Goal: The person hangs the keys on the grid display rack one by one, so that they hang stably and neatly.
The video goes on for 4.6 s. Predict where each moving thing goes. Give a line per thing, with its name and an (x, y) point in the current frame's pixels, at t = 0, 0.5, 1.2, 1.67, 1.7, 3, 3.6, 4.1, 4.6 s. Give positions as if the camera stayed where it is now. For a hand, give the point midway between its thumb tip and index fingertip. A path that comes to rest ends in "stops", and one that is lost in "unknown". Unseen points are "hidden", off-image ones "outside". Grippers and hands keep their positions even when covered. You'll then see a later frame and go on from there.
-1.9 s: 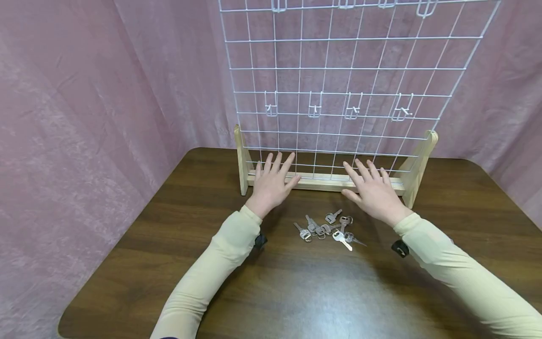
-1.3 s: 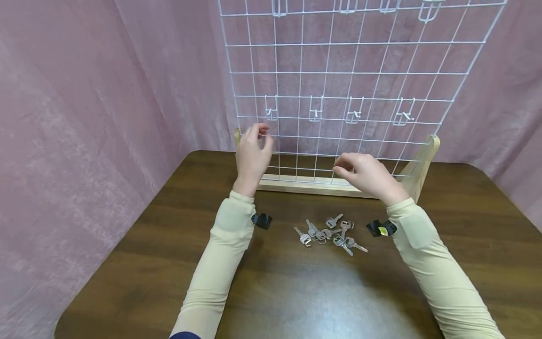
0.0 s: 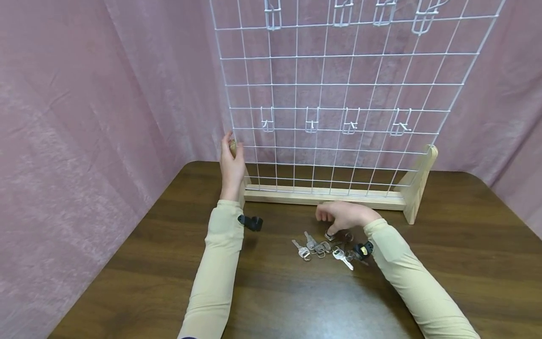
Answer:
silver key with ring: (329, 235) (330, 232) (332, 230) (334, 226) (334, 224) (333, 207) (330, 207) (327, 203) (330, 175)
right hand: (320, 227) (326, 229) (330, 225) (331, 216) (331, 215) (332, 200) (331, 200) (331, 191) (333, 162)

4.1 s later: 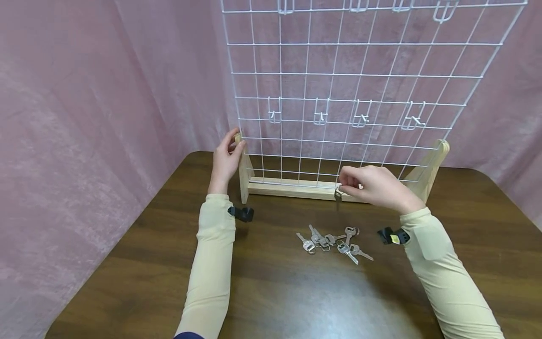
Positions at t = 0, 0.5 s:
silver key with ring: (337, 199) (343, 170)
right hand: (339, 186) (343, 156)

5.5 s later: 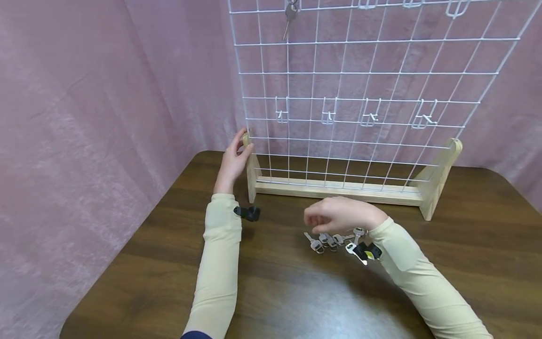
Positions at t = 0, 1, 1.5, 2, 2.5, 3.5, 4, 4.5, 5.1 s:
silver key with ring: (314, 243) (318, 244) (317, 243) (326, 229) (335, 217) (337, 208) (340, 200) (346, 194) (348, 185)
right hand: (309, 227) (318, 241) (318, 241) (323, 221) (334, 212) (335, 199) (337, 188) (340, 181) (342, 172)

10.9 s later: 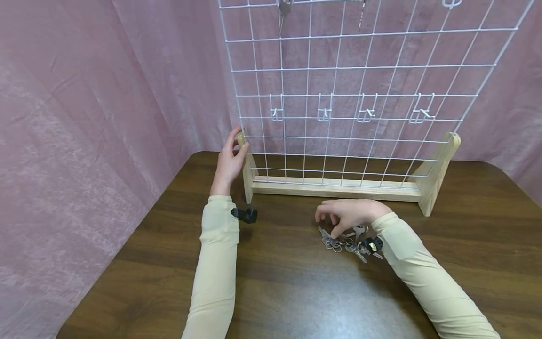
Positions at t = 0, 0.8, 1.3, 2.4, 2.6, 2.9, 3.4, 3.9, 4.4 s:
right hand: (323, 228) (325, 230) (331, 235) (336, 229) (335, 228) (333, 227) (331, 230) (331, 236) (330, 241)

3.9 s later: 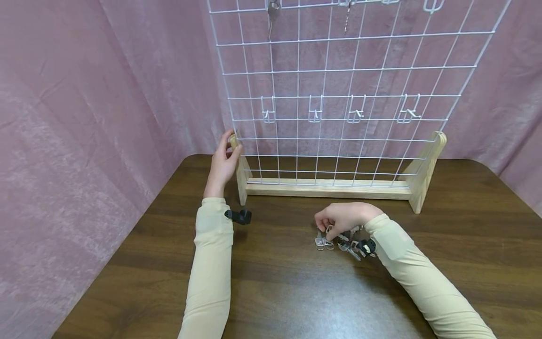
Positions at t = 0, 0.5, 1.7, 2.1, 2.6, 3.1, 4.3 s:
silver key with ring: (327, 238) (327, 237) (329, 233) (330, 232) (333, 238) (334, 230) (341, 230)

